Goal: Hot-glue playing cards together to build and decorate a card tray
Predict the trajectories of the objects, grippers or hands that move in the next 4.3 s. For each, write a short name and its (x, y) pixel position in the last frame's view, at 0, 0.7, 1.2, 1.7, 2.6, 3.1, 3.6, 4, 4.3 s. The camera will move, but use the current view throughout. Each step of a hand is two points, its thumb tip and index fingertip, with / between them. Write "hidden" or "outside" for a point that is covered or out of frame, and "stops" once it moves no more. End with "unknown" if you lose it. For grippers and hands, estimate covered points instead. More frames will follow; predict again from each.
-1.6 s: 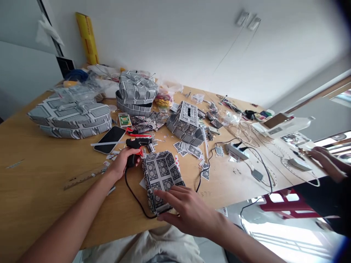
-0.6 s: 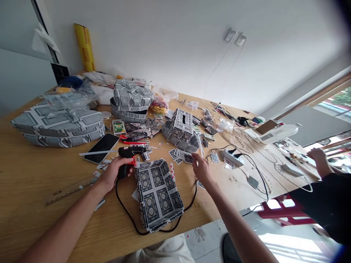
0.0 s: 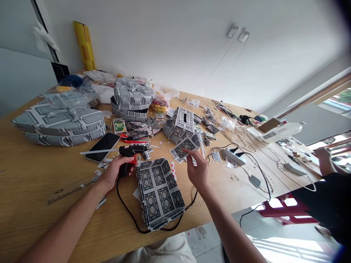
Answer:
black-backed playing card: (185, 149) (173, 151) (172, 151) (171, 152) (170, 152) stops
right hand: (189, 155)/(182, 150) (173, 151)/(171, 155) (175, 149)/(169, 156) (174, 150)/(169, 154) (171, 151)/(168, 157) (170, 151)/(169, 158) stops

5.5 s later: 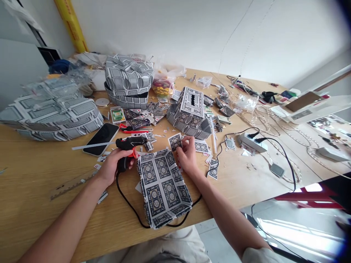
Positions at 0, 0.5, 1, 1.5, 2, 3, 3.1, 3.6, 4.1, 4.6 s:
black-backed playing card: hidden (174, 142) (172, 141) (172, 141) (172, 142) (171, 141) (171, 142) (169, 146) (170, 149) (170, 149)
left hand: (135, 151)/(136, 155) (135, 151)/(135, 154) (135, 151)/(135, 154) (135, 151)/(135, 154) (135, 151)/(135, 155) (134, 151)/(136, 155) (134, 150)/(135, 155) (134, 150)/(135, 156) (132, 144)/(136, 155) (131, 144)/(135, 155)

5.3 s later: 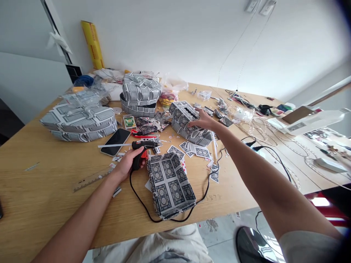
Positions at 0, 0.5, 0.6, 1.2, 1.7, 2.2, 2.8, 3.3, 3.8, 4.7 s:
black and orange hot glue gun: (139, 149) (139, 149) (139, 148) (139, 148) (141, 148) (135, 153) (123, 187) (129, 179) (135, 178) (135, 178)
black-backed playing card: (176, 153) (176, 153) (176, 153) (177, 151) (184, 146) (186, 147) (189, 148) (190, 147) (205, 133) (198, 127)
left hand: (145, 146)/(147, 157) (146, 147)/(147, 156) (146, 147)/(147, 156) (146, 146)/(148, 157) (146, 147)/(147, 156) (140, 148)/(140, 160) (123, 181)/(122, 206) (127, 175)/(120, 197) (161, 147)/(160, 144) (186, 143)/(196, 114)
right hand: (187, 125)/(195, 109) (189, 126)/(193, 110) (189, 124)/(192, 113) (176, 153)/(172, 144) (181, 138)/(180, 141) (179, 144)/(180, 144) (183, 145)/(184, 143) (184, 145)/(184, 144) (192, 132)/(193, 131) (179, 131)/(181, 132)

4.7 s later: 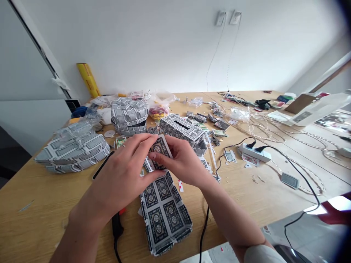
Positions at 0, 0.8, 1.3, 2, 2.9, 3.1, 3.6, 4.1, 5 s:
black-backed playing card: (160, 152) (142, 146) (150, 160) (150, 137) (152, 141) (152, 141) (151, 136) (150, 139) (157, 146)
left hand: (161, 166)/(162, 137) (149, 162)/(141, 130) (145, 164)/(149, 158) (136, 149)/(151, 148) (148, 157)/(152, 131) (148, 158)/(148, 127) (153, 155)/(145, 118) (155, 157)/(144, 126) (154, 160)/(155, 136)
right hand: (149, 156)/(155, 154) (151, 165)/(152, 146) (153, 156)/(157, 155) (164, 149)/(159, 151) (157, 160)/(161, 120) (158, 160)/(164, 117) (162, 153)/(164, 119) (158, 156)/(163, 127) (154, 164)/(164, 123)

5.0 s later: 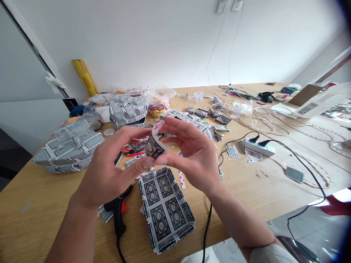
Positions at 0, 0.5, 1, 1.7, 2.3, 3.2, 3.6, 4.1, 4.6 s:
black-backed playing card: (156, 144) (151, 145) (147, 150) (146, 156) (146, 157) (146, 158) (147, 156) (152, 148) (150, 148)
left hand: (153, 159)/(153, 133) (154, 158)/(155, 141) (148, 150)/(154, 141) (150, 149)/(153, 150) (149, 148)/(152, 148) (143, 143)/(142, 146) (144, 141)/(142, 144) (149, 141)/(148, 143) (147, 141)/(145, 143)
right hand: (152, 164)/(163, 119) (153, 162)/(161, 132) (155, 156)/(155, 137) (152, 160)/(156, 145) (155, 155)/(156, 146) (156, 152)/(157, 145) (156, 150)/(157, 145) (160, 144)/(160, 138) (158, 146)/(159, 139)

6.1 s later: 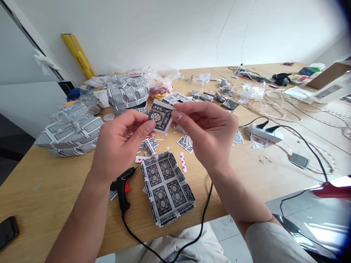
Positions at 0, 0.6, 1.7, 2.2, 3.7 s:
black-backed playing card: (160, 117) (159, 118) (157, 129) (151, 150) (148, 164)
left hand: (154, 123)/(153, 127) (152, 123)/(148, 129) (147, 123)/(147, 122) (148, 156)/(148, 143) (146, 176)/(139, 158)
right hand: (172, 113)/(173, 109) (172, 117)/(175, 113) (163, 128)/(162, 129) (155, 158)/(147, 147) (160, 158)/(155, 158)

